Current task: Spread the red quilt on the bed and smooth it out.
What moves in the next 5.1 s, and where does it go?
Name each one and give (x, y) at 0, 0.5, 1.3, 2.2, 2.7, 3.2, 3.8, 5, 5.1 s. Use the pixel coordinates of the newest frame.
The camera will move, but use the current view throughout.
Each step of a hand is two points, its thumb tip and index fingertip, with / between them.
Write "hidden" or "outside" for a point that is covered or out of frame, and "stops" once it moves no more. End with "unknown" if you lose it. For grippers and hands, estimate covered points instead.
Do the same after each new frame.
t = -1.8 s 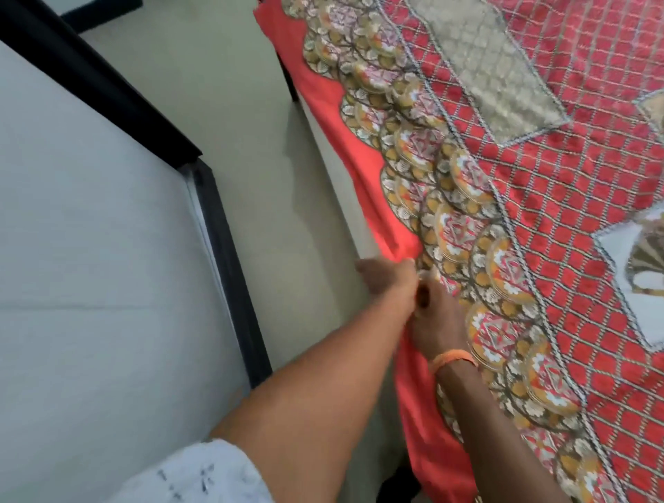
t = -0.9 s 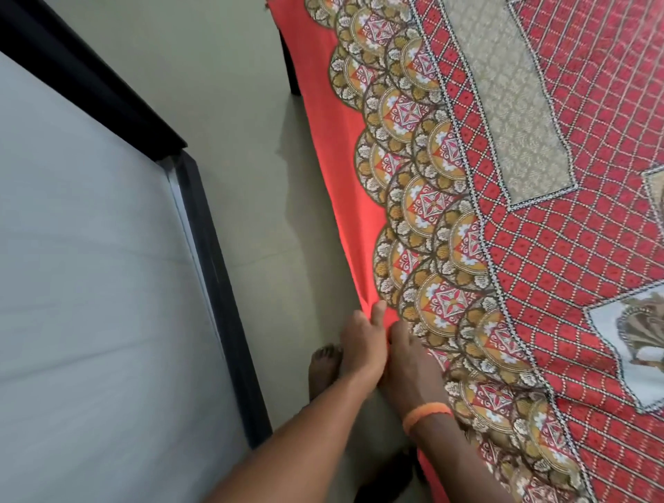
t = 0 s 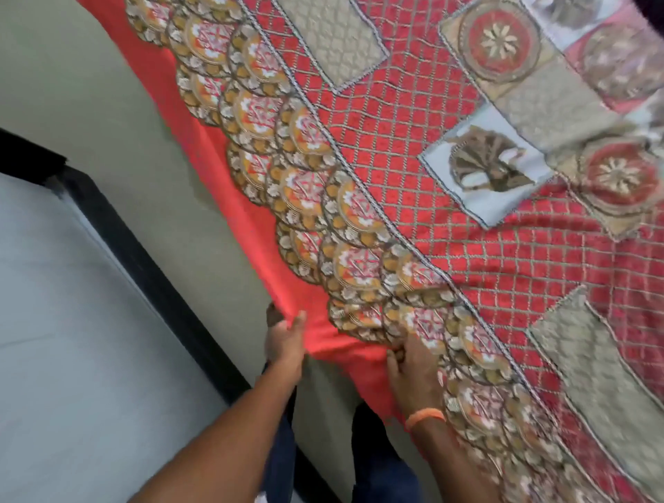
red patterned quilt: (467, 197) (567, 297) outside outside outside (656, 418) (659, 419) outside outside
left hand: (296, 316)/(295, 335) (549, 461)/(538, 439) outside outside outside outside outside outside outside
right hand: (390, 356)/(393, 355) outside outside outside outside outside outside outside outside

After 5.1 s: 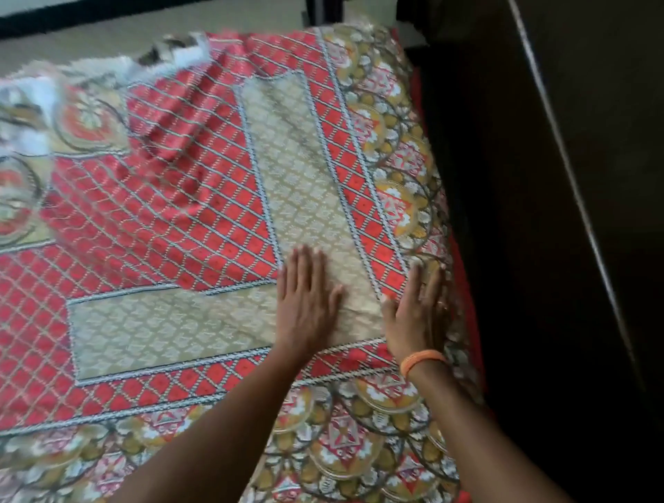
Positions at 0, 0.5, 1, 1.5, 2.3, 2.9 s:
red patterned quilt: (197, 249) (59, 264) (179, 210) (193, 189) (230, 161) (241, 214)
left hand: (340, 284)/(316, 249) (219, 295)/(200, 269) (353, 152)/(317, 107) (364, 143)/(331, 94) (390, 134)/(359, 85) (452, 307)/(446, 273)
right hand: (388, 297)/(417, 267) (226, 272)/(231, 238) (367, 80)/(391, 66) (408, 27)/(416, 38) (425, 201)/(426, 217) (450, 261)/(451, 260)

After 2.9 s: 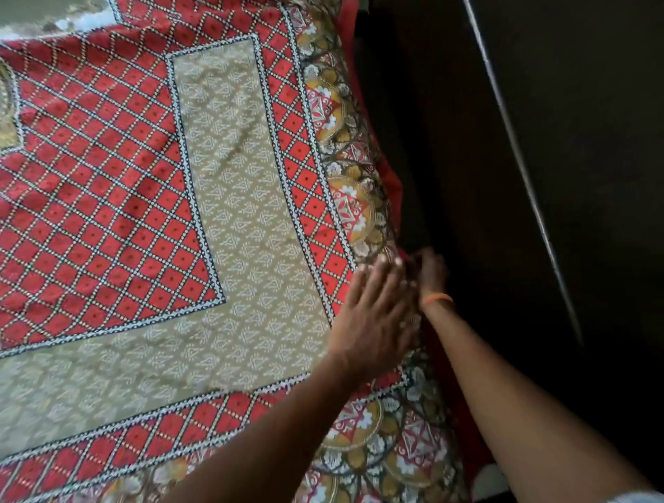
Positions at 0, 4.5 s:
red patterned quilt: (166, 239) (206, 156)
left hand: (416, 331)/(409, 290) (396, 173)/(389, 175)
right hand: (415, 268)/(416, 265) (387, 201)/(380, 199)

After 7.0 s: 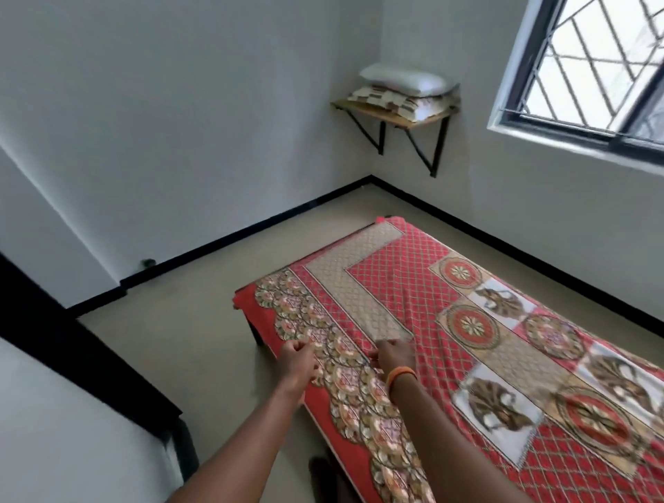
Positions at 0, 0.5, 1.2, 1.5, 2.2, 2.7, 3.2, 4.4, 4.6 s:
left hand: (306, 345)/(308, 343) (206, 213)/(209, 213) (214, 133)/(217, 132) (248, 112)/(249, 111) (377, 105)/(378, 107) (471, 113)/(470, 109) (600, 119)/(599, 115) outside outside
right hand: (373, 339)/(367, 345) (262, 203)/(256, 204) (257, 144)/(253, 146) (287, 123)/(282, 126) (396, 119)/(394, 120) (482, 133)/(478, 130) (603, 145)/(598, 142) outside outside

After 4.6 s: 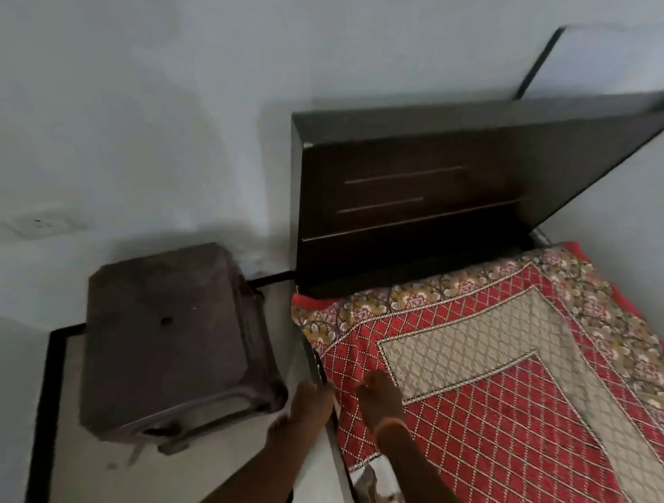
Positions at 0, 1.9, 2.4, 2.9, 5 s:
red patterned quilt: (503, 399) hidden (395, 336) (385, 343) (419, 355)

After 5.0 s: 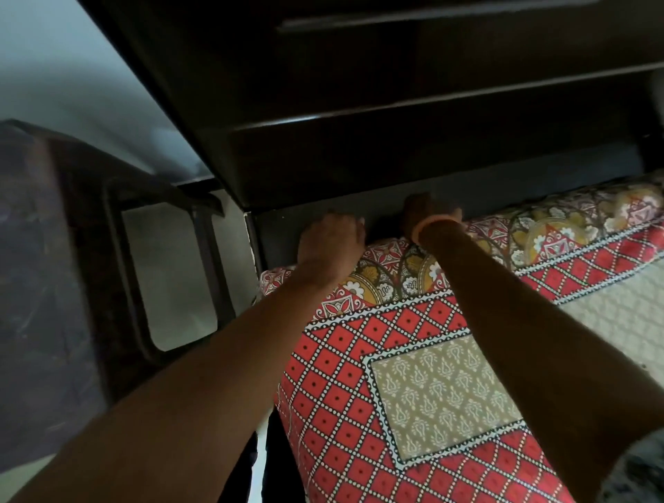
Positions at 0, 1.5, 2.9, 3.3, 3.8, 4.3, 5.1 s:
red patterned quilt: (446, 363) outside outside outside outside outside outside
left hand: (363, 223)/(353, 241) outside outside outside outside outside outside
right hand: (401, 218)/(413, 212) outside outside outside outside outside outside

